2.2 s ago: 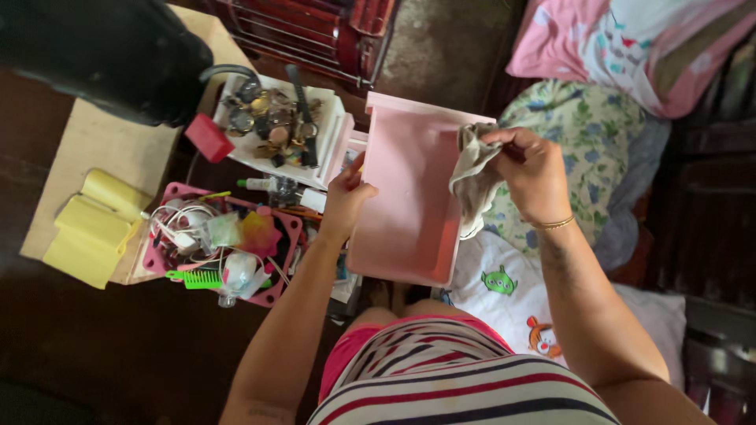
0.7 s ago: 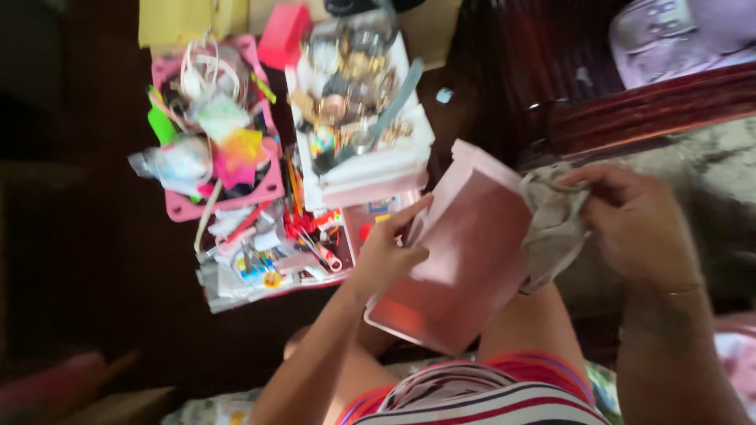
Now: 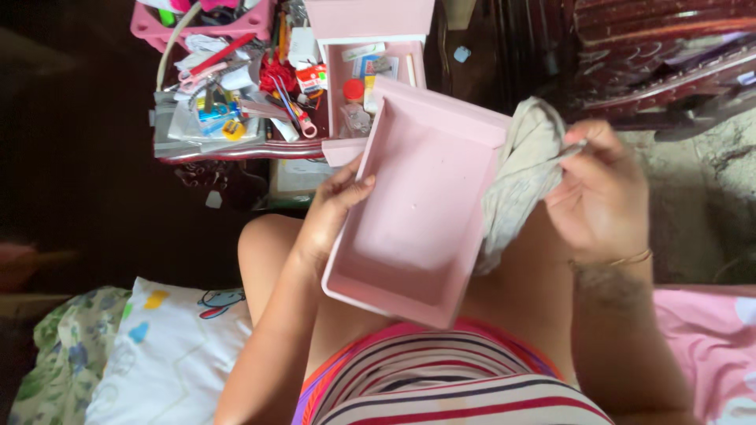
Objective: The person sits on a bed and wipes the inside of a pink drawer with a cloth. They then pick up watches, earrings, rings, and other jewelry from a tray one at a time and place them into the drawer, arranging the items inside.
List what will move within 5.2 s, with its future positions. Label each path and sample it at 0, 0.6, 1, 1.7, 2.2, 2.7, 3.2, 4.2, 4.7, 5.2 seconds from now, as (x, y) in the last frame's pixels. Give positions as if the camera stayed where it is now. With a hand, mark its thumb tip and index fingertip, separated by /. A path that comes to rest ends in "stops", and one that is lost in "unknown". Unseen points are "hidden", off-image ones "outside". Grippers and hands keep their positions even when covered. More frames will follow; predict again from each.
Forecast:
pink plastic drawer: (418, 203) (421, 218) (423, 202) (423, 198) (416, 176) (439, 156) (420, 154) (421, 123) (426, 183) (414, 187)
grey-beige cloth: (520, 175) (433, 159) (454, 236) (455, 200) (442, 206) (455, 235) (424, 285) (453, 257) (511, 215) (621, 137)
left hand: (376, 180)/(378, 149) (370, 206)/(365, 174) (366, 206)/(352, 168) (365, 207)/(351, 166) (359, 182)/(348, 146) (377, 170)/(360, 128) (364, 166)/(341, 124) (294, 219)/(337, 184) (315, 198)/(335, 187) (306, 203)/(321, 193)
right hand: (567, 160)/(573, 141) (427, 190)/(413, 173) (403, 265)/(387, 241) (410, 229)/(392, 197) (409, 257)/(399, 255) (391, 264)/(378, 250) (430, 262)/(428, 255) (534, 165)/(529, 136) (545, 151)/(528, 132) (605, 82)/(652, 40)

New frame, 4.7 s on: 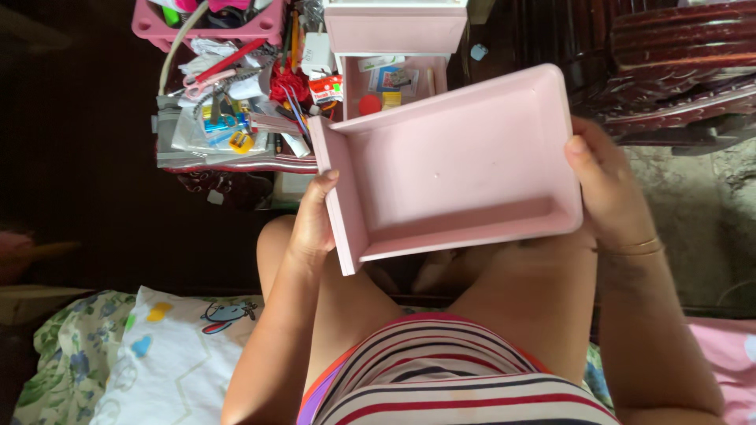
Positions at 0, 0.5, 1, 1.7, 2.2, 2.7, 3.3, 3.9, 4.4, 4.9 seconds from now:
pink plastic drawer: (446, 168) (432, 172) (439, 184) (463, 189) (469, 203) (462, 203) (440, 186) (454, 186) (449, 180) (479, 172)
grey-beige cloth: (530, 206) (658, 131) (531, 169) (529, 199) (545, 203) (535, 198) (520, 194) (545, 199) (532, 191) (542, 203)
left hand: (333, 171)/(353, 164) (324, 173)/(339, 168) (347, 188)/(354, 165) (386, 184)/(367, 148) (400, 190)/(377, 146) (398, 190)/(378, 149) (359, 177)/(353, 140) (366, 181)/(363, 149) (362, 184)/(351, 139) (380, 178)/(363, 126)
right hand: (572, 147)/(555, 128) (650, 73)/(707, 33) (436, 176)/(437, 165) (410, 196)/(403, 189) (388, 154)/(381, 143) (382, 134)/(381, 123) (427, 154)/(428, 150) (434, 175)/(420, 155) (435, 173)/(420, 162) (399, 272)/(398, 230)

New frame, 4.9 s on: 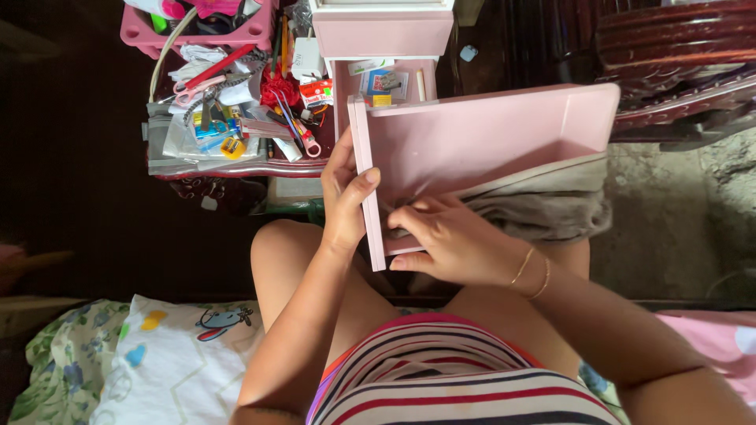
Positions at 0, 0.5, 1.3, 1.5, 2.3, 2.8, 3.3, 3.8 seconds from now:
pink plastic drawer: (475, 168) (439, 126) (423, 126) (421, 118) (421, 105) (403, 135) (421, 170) (405, 160)
grey-beige cloth: (537, 198) (543, 141) (549, 140) (555, 124) (537, 106) (480, 150) (525, 161) (460, 121)
left hand: (377, 173)/(360, 122) (333, 133)/(328, 79) (303, 143)/(319, 113) (301, 138)/(315, 104) (316, 99)/(328, 73) (301, 149)/(304, 114) (322, 188)/(307, 137) (314, 188)/(304, 138)
right hand: (396, 267)/(395, 226) (437, 219)/(445, 182) (456, 242)/(457, 194) (462, 224)/(455, 171) (454, 179)/(434, 157) (509, 192)/(492, 132) (463, 224)/(446, 220) (475, 117)/(468, 66)

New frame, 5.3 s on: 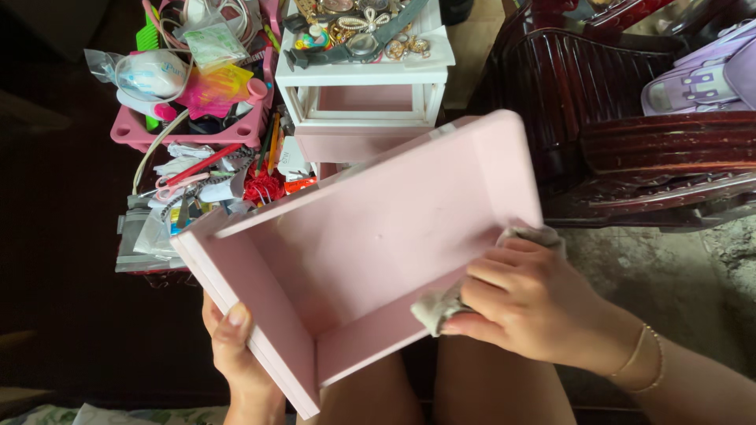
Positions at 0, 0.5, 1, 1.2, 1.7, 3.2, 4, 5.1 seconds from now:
pink plastic drawer: (364, 257) (419, 271) (412, 261) (408, 250) (401, 254) (383, 260) (353, 220) (357, 196)
grey-beige cloth: (478, 281) (629, 165) (714, 100) (671, 123) (685, 136) (673, 147) stops
left hand: (240, 310)/(251, 281) (278, 298)/(302, 271) (302, 272)/(321, 249) (303, 271)/(321, 247) (304, 281)/(320, 253) (305, 391)/(295, 305) (279, 350)/(267, 277) (269, 312)/(249, 283)

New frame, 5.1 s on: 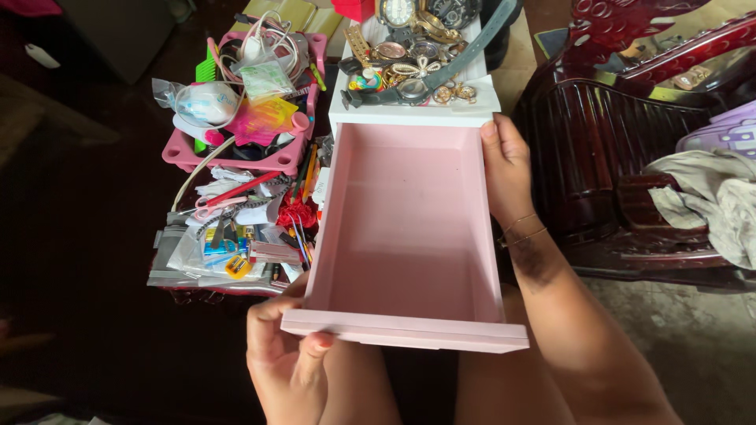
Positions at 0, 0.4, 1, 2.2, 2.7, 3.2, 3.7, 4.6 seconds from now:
pink plastic drawer: (409, 230) (406, 220) (408, 193) (422, 228) (421, 235) (421, 237) (426, 229) (426, 229)
watch with grey-green strap: (411, 90) (411, 90) (411, 90) (411, 90) (411, 90) (411, 90) (411, 90) (431, 124)
left hand: (326, 338)/(303, 307) (318, 307)/(292, 283) (336, 261)/(322, 215) (329, 195)/(341, 156) (321, 213)/(350, 167) (327, 217)/(345, 173) (348, 216)/(336, 173) (366, 105)/(363, 83)
right hand: (489, 124)/(471, 118) (496, 122)/(472, 121) (497, 140)/(487, 116) (508, 216)/(480, 178) (502, 238)/(485, 192) (511, 239)/(508, 194) (501, 240)/(511, 186) (500, 111)/(491, 73)

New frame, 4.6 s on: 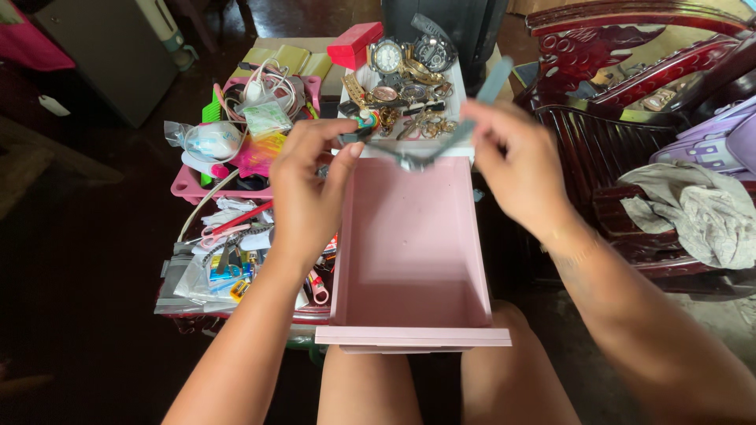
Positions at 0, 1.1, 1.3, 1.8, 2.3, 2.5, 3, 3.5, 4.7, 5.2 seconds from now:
watch with grey-green strap: (413, 159) (447, 188) (454, 196) (449, 190) (448, 191) (451, 201) (465, 219) (459, 232) (459, 185) (461, 176)
chunky black watch: (432, 52) (432, 52) (443, 58) (459, 30) (417, 156) (388, 198) (397, 218) (417, 259) (423, 199) (426, 191)
left hand: (356, 146)/(352, 128) (415, 67)/(425, 53) (420, 52)/(440, 43) (452, 29)/(460, 7) (401, 161)/(390, 126) (379, 195)/(372, 158) (383, 214)/(380, 178) (421, 234)/(423, 201) (396, 52)/(397, 36) (396, 42)/(395, 31)
right hand: (473, 146)/(462, 114) (461, 174)/(445, 173) (466, 185)/(449, 181) (462, 192)/(443, 177) (461, 210)/(465, 165) (457, 222)/(465, 174) (467, 226)/(464, 193) (462, 216)/(451, 193) (443, 201)/(436, 177) (448, 188)/(442, 166)

